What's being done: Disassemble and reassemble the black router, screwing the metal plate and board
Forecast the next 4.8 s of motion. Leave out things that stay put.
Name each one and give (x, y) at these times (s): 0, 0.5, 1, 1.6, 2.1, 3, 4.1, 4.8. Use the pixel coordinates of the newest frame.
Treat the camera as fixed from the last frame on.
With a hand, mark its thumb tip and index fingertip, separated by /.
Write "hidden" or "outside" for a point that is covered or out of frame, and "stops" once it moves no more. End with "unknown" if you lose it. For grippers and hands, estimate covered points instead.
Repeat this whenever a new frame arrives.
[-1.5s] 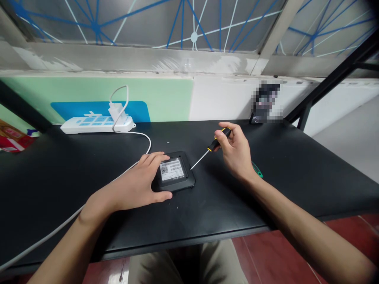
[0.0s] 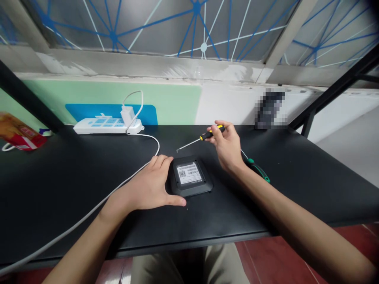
black and yellow screwdriver: (204, 137) (204, 159) (203, 160) (209, 159) (223, 147) (231, 145) stops
left hand: (187, 202)/(178, 164) (188, 203)/(180, 164) (186, 203)/(179, 164) (187, 203)/(179, 165) (188, 202)/(179, 154) (197, 205)/(194, 164) stops
right hand: (212, 126)/(216, 123) (213, 144)/(213, 140) (212, 146)/(213, 140) (217, 147)/(220, 139) (231, 132)/(238, 127) (238, 131)/(246, 119) (242, 129)/(236, 122) (250, 129)/(245, 115)

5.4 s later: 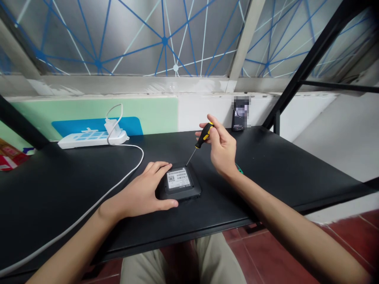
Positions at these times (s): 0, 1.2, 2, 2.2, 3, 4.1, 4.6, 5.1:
black and yellow screwdriver: (199, 144) (200, 146) (205, 143) (203, 149) (202, 155) stops
right hand: (211, 128)/(207, 116) (204, 130)/(205, 120) (214, 127)/(215, 114) (208, 131)/(208, 120) (201, 136)/(203, 128) (207, 134)/(203, 122) (203, 135)/(203, 124) (202, 135)/(203, 125)

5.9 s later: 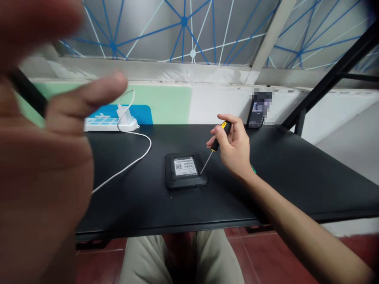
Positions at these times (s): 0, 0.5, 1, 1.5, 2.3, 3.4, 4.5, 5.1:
black and yellow screwdriver: (214, 146) (214, 147) (214, 146) (199, 145) (194, 148) (195, 149) (210, 138) (217, 136)
right hand: (216, 128)/(218, 117) (215, 127)/(217, 117) (220, 126)/(217, 115) (211, 130)/(213, 116) (205, 134)/(203, 117) (204, 135)/(206, 120) (213, 124)/(219, 114) (221, 119)/(226, 112)

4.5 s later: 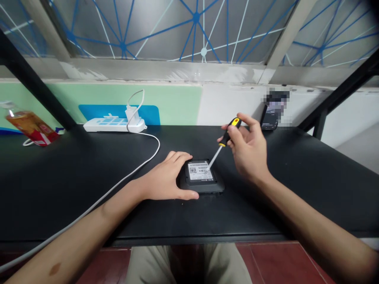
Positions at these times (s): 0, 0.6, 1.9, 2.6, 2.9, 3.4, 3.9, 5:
black and yellow screwdriver: (224, 141) (232, 139) (226, 139) (228, 139) stops
right hand: (229, 127)/(235, 115) (237, 120)/(242, 113) (233, 125)/(239, 108) (241, 122)/(242, 110) (235, 124)/(241, 113) (244, 121)/(241, 110) (240, 121)/(243, 110) (238, 123)/(242, 112)

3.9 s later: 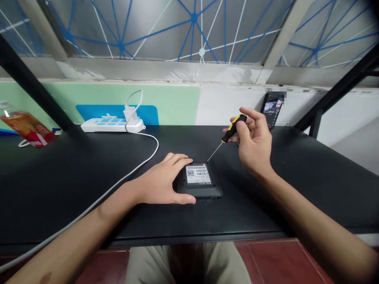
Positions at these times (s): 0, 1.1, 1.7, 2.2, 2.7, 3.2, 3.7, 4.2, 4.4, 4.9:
black and yellow screwdriver: (225, 139) (227, 140) (228, 137) (224, 150) (227, 150) stops
right hand: (238, 121)/(240, 110) (235, 122)/(239, 112) (234, 124)/(246, 107) (226, 132)/(230, 119) (228, 135)/(230, 121) (224, 139)/(229, 122) (244, 128)/(233, 122) (229, 133)/(229, 123) (240, 130)/(231, 120) (229, 131)/(230, 123)

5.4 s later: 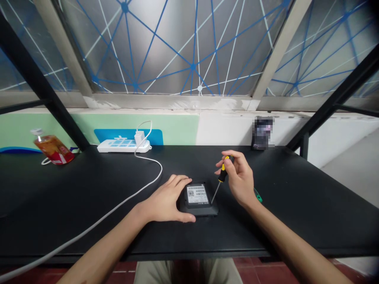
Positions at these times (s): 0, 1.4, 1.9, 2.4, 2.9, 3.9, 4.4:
black and yellow screwdriver: (221, 177) (222, 177) (222, 177) (211, 174) (204, 179) stops
right hand: (225, 159)/(222, 154) (228, 160)/(223, 153) (231, 158)/(224, 151) (219, 163)/(223, 154) (209, 171)/(214, 159) (217, 168)/(213, 157) (215, 167)/(213, 155)

